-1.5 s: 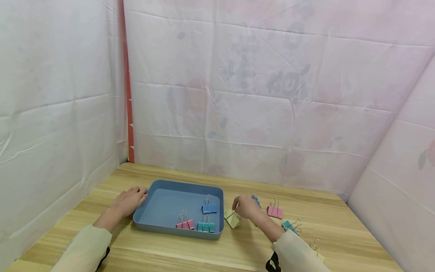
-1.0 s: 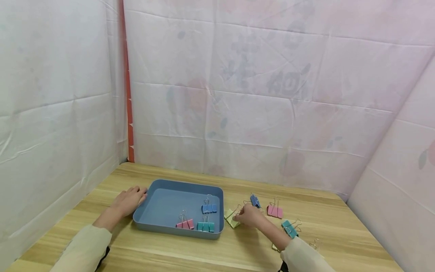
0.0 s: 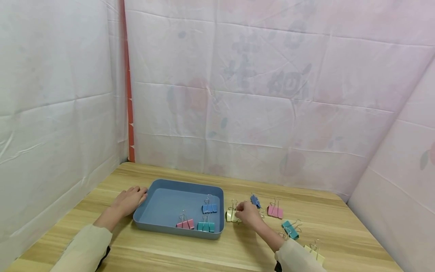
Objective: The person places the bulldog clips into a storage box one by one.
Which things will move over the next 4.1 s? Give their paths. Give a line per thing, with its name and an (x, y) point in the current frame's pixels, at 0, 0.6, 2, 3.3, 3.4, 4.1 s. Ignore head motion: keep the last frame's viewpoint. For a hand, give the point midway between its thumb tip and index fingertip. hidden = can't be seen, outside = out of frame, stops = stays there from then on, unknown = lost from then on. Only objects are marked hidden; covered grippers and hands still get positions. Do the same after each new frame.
yellow bulldog clip: (233, 216) (233, 215) (233, 208) (227, 205) (224, 204) (212, 201)
right hand: (243, 216) (244, 216) (244, 209) (237, 204) (233, 204) (223, 201)

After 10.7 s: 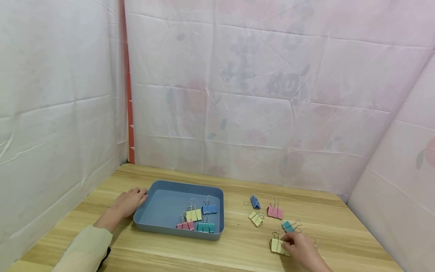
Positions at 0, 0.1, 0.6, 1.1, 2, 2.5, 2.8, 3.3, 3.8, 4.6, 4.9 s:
yellow bulldog clip: (279, 246) (279, 246) (277, 243) (275, 241) (269, 236) (263, 231) (260, 229) (254, 225) (245, 220) (237, 217) (235, 216)
right hand: (290, 248) (290, 248) (289, 246) (288, 243) (281, 237) (275, 232) (271, 230) (265, 227) (256, 222) (248, 219) (245, 216)

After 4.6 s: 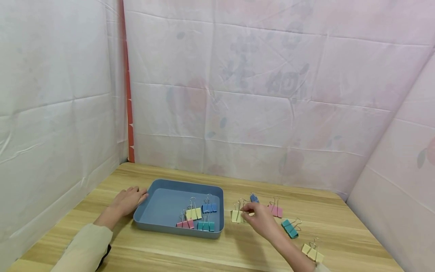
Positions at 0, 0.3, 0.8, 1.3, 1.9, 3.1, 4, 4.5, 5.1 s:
yellow bulldog clip: (237, 216) (234, 215) (229, 211) (223, 209) (215, 206) (210, 219) stops
right hand: (248, 217) (245, 215) (240, 211) (233, 209) (225, 206) (224, 210) (253, 199) (270, 204) (267, 217)

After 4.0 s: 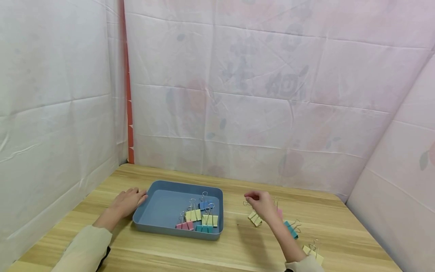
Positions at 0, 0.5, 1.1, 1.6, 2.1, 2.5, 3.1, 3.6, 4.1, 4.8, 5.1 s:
yellow bulldog clip: (255, 218) (255, 218) (255, 218) (255, 217) (256, 219) (256, 218) (256, 216) (255, 214) (253, 213) (246, 207) (244, 207)
right hand: (252, 201) (269, 205) (267, 219) (267, 220) (268, 221) (267, 220) (268, 217) (265, 215) (264, 214) (257, 209) (256, 209)

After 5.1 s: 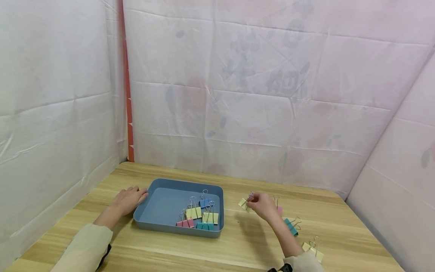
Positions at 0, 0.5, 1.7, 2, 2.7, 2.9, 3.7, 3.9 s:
yellow bulldog clip: (245, 205) (242, 204) (234, 201) (231, 201) (219, 197) (218, 198) (214, 206) (214, 208)
right hand: (256, 206) (253, 206) (244, 203) (241, 203) (229, 199) (227, 199) (221, 205) (221, 207)

